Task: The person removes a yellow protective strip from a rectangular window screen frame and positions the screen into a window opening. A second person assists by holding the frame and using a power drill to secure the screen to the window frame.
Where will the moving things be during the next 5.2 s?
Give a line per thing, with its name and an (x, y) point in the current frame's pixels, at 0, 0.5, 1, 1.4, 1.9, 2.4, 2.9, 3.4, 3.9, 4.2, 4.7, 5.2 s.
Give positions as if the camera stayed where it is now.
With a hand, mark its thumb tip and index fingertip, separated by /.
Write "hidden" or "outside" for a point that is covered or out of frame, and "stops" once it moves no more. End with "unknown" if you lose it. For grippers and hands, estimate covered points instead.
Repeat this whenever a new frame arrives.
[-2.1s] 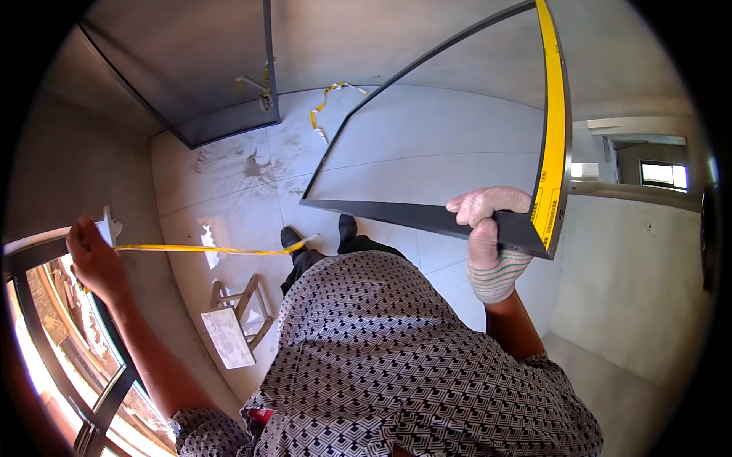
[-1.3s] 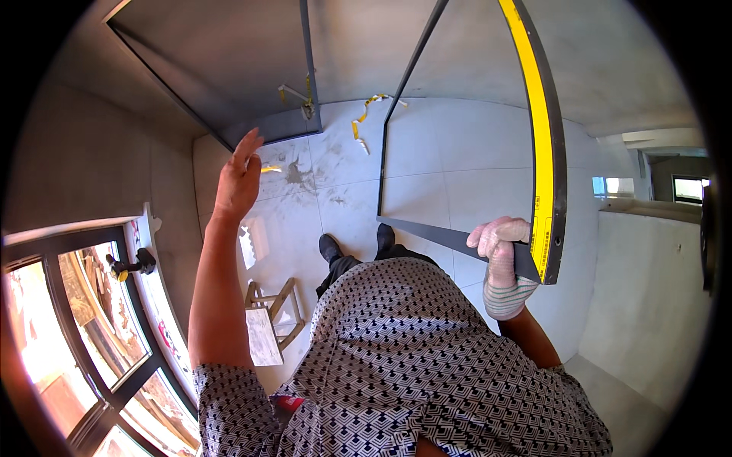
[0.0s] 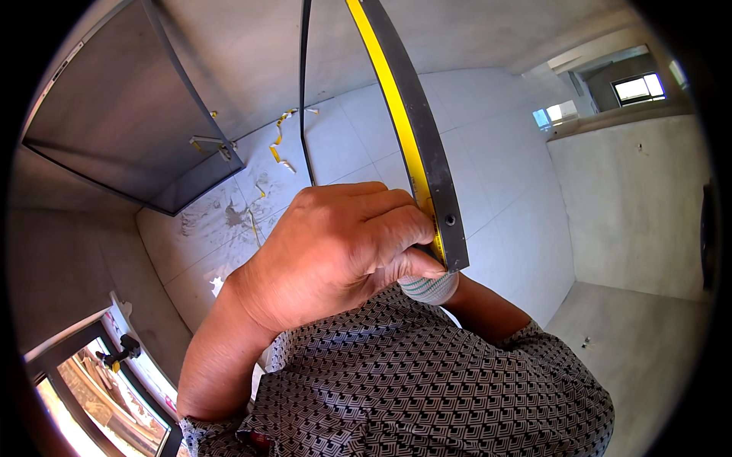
dark rectangular screen frame: (414, 109) (415, 115) (416, 117) (419, 118) (419, 121) (412, 118) (411, 118) (409, 118) (415, 113) (410, 110) (408, 103) (409, 58)
yellow protective strip: (396, 109) (397, 113) (400, 115) (403, 116) (404, 118) (398, 116) (397, 115) (395, 115) (401, 110) (397, 106) (414, 103) (398, 49)
left hand: (425, 276)/(423, 240) (428, 281)/(422, 245) (432, 284)/(429, 244) (431, 284)/(432, 243) (434, 265)/(433, 241) (434, 285)/(442, 259) (424, 286)/(447, 268) (416, 257)/(419, 246) (437, 267)/(438, 249) (412, 237)/(416, 235) (351, 121)/(348, 122) (412, 115)/(408, 126)
right hand: (359, 249)/(365, 234) (356, 255)/(372, 221) (359, 255)/(376, 220) (365, 255)/(380, 219) (358, 252)/(369, 231) (375, 266)/(376, 241) (370, 261)/(379, 231) (362, 256)/(386, 228) (379, 260)/(386, 238) (374, 245)/(389, 226) (392, 246)/(392, 225) (463, 195)/(413, 169)

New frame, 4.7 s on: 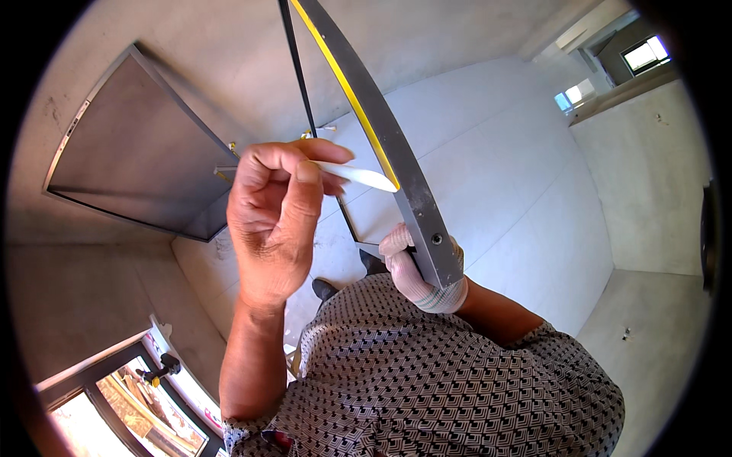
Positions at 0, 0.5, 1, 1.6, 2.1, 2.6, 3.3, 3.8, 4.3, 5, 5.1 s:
dark rectangular screen frame: (383, 123) (366, 82) (336, 75) (354, 64) (374, 43) (343, 32) (340, 20) (336, 38) (347, 42) (328, 53) (318, 52)
yellow protective strip: (368, 131) (363, 91) (333, 79) (370, 79) (379, 55) (229, 47) (163, 193) (304, 281) (296, 263) (284, 237) (284, 237)
left hand: (309, 163)/(309, 163) (364, 145)/(367, 154) (177, 114)/(181, 118) (313, 157)/(300, 149) (279, 131)/(274, 161) (125, 155)/(136, 173) (175, 256)/(182, 256) (251, 262)/(253, 256) (263, 244)/(262, 232) (376, 361)/(379, 355) (382, 357)/(383, 351)
right hand: (386, 264)/(383, 245) (433, 213)/(393, 189) (439, 212)/(399, 196) (420, 167)/(401, 141) (375, 70)/(380, 54) (370, 69)/(375, 58) (379, 69)/(381, 57) (347, 62)/(345, 62) (349, 57)/(342, 65) (328, 49)/(311, 73) (321, 47)/(302, 72)

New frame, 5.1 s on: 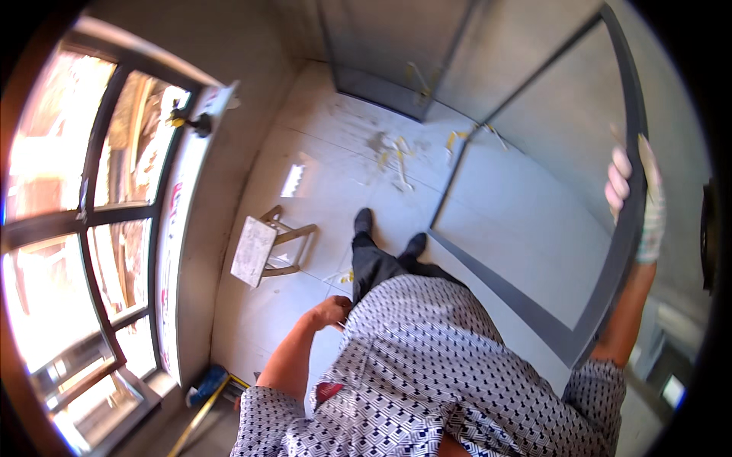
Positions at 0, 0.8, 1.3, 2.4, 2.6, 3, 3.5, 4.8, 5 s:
left hand: (354, 314)/(357, 311) (344, 270)/(349, 268) (322, 255)/(329, 255) (208, 143)/(213, 146) (179, 113)/(185, 114) (175, 93)/(180, 93) (182, 88)/(187, 85) (246, 194)/(253, 186) (250, 203)/(256, 193)

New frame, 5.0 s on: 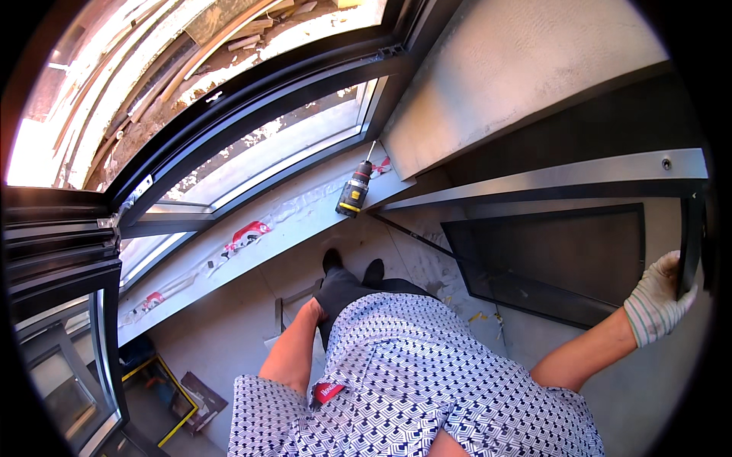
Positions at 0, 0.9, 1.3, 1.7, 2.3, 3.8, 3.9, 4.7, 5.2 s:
dark rectangular screen frame: (691, 240) (670, 239) (639, 256) (610, 271) (608, 266) (610, 297) (611, 307) (616, 316) (616, 325)
small screws: hidden (307, 279) (320, 229) (338, 208) (332, 191) (366, 152) (367, 152) (369, 146) (371, 145)
left hand: (341, 304)/(349, 295) (309, 259)/(310, 263) (319, 217)/(324, 224) (330, 199)/(333, 207) (329, 175)/(329, 182) (365, 146)/(363, 148) (365, 146)/(365, 148) (369, 145)/(368, 150) (373, 144)/(370, 150)
right hand: (691, 279)/(690, 266) (677, 278)/(673, 264) (649, 285)/(646, 270) (622, 293)/(619, 285) (624, 288)/(620, 281) (629, 311)/(620, 307) (630, 315)/(621, 311) (632, 317)/(622, 303) (627, 319)/(617, 312)

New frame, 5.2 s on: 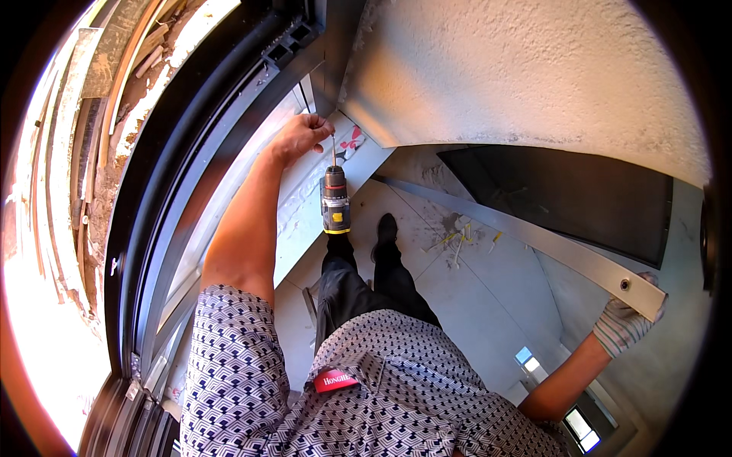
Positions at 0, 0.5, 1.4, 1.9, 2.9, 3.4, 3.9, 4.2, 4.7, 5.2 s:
dark rectangular screen frame: (645, 297) (649, 298) (651, 291) (644, 249) (633, 213) (635, 201) (638, 199) stops
small screws: (331, 129) (334, 130) (336, 132) hidden hidden hidden hidden hidden (158, 268) (158, 268)
left hand: (333, 128)/(332, 134) (336, 128)/(337, 134) (344, 134)/(343, 136) (304, 188)/(315, 208) (176, 210)/(171, 219) (187, 210)/(178, 219) (186, 194)/(152, 206) (133, 206)/(135, 215) (104, 230)/(105, 229) (85, 279)/(96, 258)
right hand: (655, 292)/(647, 282) (657, 293)/(649, 285) (662, 289)/(656, 278) (662, 265)/(653, 246) (660, 238)/(650, 222) (661, 225)/(658, 210) stops

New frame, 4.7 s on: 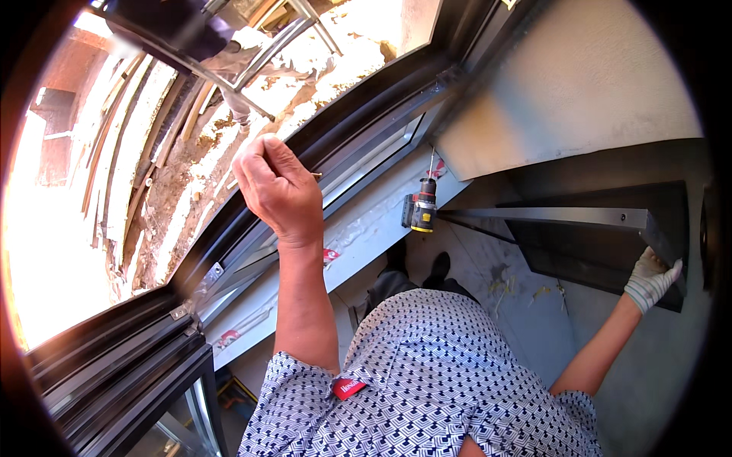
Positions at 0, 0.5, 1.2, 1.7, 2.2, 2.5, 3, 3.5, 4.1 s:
dark rectangular screen frame: (661, 242) (660, 238) (652, 257) (612, 213) (510, 265) (535, 320) (453, 288) (394, 437) (213, 388)
left hand: (277, 136)/(270, 140) (237, 161)/(249, 156) (499, 255)/(486, 220) (516, 258)/(501, 260) (543, 259)/(519, 274) (594, 290)/(534, 289) unknown
right hand: (676, 258)/(672, 246) (675, 255)/(671, 244) (681, 275)/(674, 262) unknown

